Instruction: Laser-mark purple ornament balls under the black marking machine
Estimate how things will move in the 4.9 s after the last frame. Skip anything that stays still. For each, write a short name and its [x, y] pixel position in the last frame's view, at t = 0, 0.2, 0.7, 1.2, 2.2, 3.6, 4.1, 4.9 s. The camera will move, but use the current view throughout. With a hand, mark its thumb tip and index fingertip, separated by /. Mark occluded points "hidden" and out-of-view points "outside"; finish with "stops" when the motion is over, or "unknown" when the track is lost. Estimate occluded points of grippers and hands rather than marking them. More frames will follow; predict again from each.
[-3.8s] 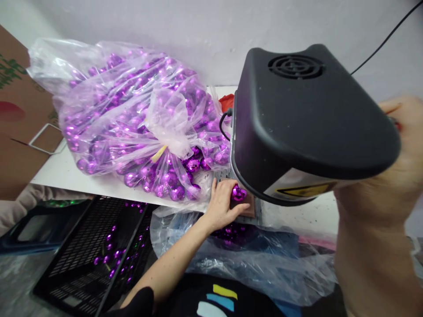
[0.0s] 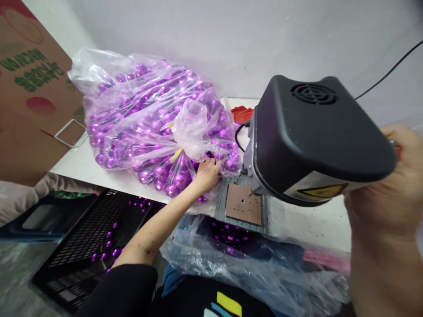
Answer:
purple ornament ball: [210, 162] [215, 175] [232, 200] [245, 201] [244, 201] [247, 199] hidden hidden
red machine lever handle: [396, 150] [393, 150] [394, 151] [394, 150] [349, 238] [384, 216] [388, 190] [392, 149]
left hand: [218, 174]/[220, 163] [219, 183]/[221, 166] [239, 202]/[236, 187] [250, 207]/[249, 193] [254, 209]/[252, 192] [254, 208]/[252, 191] [248, 264]/[246, 226] [218, 186]/[224, 183]
right hand: [350, 138]/[342, 145] [350, 137]/[342, 145] [350, 133]/[342, 147] [350, 132]/[343, 147] [316, 220]/[320, 218] [355, 188]/[344, 183] unknown

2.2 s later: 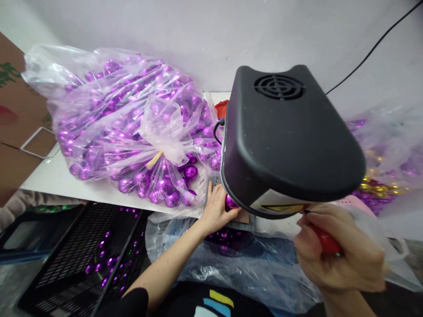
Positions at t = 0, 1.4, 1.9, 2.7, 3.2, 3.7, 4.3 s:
purple ornament ball: hidden hidden hidden [206, 196] [218, 195] [228, 198] [233, 199]
red machine lever handle: [327, 241] [359, 219] [362, 191] [366, 146] stops
left hand: [241, 209]/[239, 192] [241, 208]/[238, 191] [237, 267]/[233, 228] [201, 190]/[209, 185] [221, 196]/[218, 187] [233, 208]/[231, 189] [240, 210]/[237, 190]
right hand: [295, 223]/[300, 221] [329, 191]/[321, 182] unknown

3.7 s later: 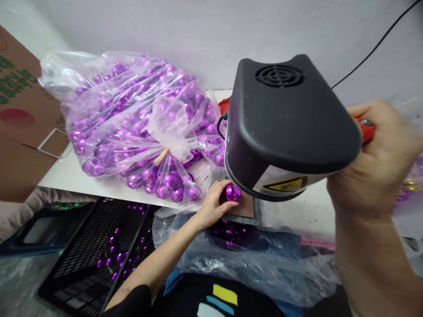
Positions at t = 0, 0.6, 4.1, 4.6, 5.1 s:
purple ornament ball: hidden hidden [200, 183] [203, 182] [215, 189]
left hand: [237, 202]/[235, 184] [244, 204]/[240, 185] [198, 197]/[204, 182] [205, 189]/[205, 174] [212, 186]/[218, 186]

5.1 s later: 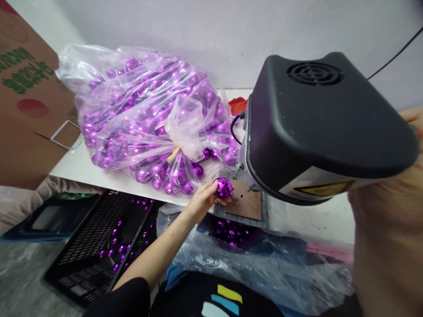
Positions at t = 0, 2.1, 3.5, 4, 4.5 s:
purple ornament ball: [224, 188] [243, 197] [238, 223] hidden hidden
left hand: [222, 185]/[227, 186] [255, 205]/[251, 186] [245, 231]/[245, 206] [202, 176]/[208, 166] [219, 186]/[218, 168]

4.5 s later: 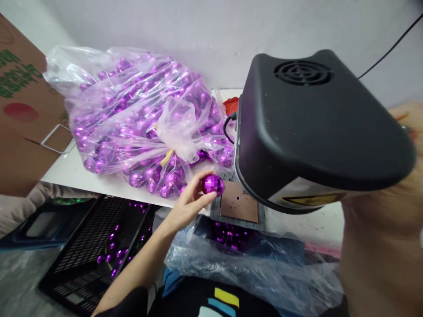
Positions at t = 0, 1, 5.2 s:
purple ornament ball: [213, 186] [241, 197] hidden
left hand: [213, 189]/[212, 170] [248, 206]/[244, 189] [214, 187]/[213, 168]
right hand: [369, 113]/[344, 135] [358, 117]/[340, 136] unknown

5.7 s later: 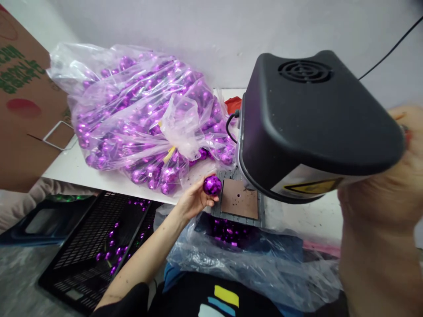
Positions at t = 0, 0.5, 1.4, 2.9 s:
purple ornament ball: [212, 186] [222, 186] [241, 192] [241, 195]
left hand: [207, 178]/[216, 175] [222, 185]/[225, 177] [248, 202]/[244, 183] [251, 204]/[247, 191]
right hand: [364, 117]/[343, 136] [361, 112]/[340, 135] [372, 109]/[340, 128] unknown

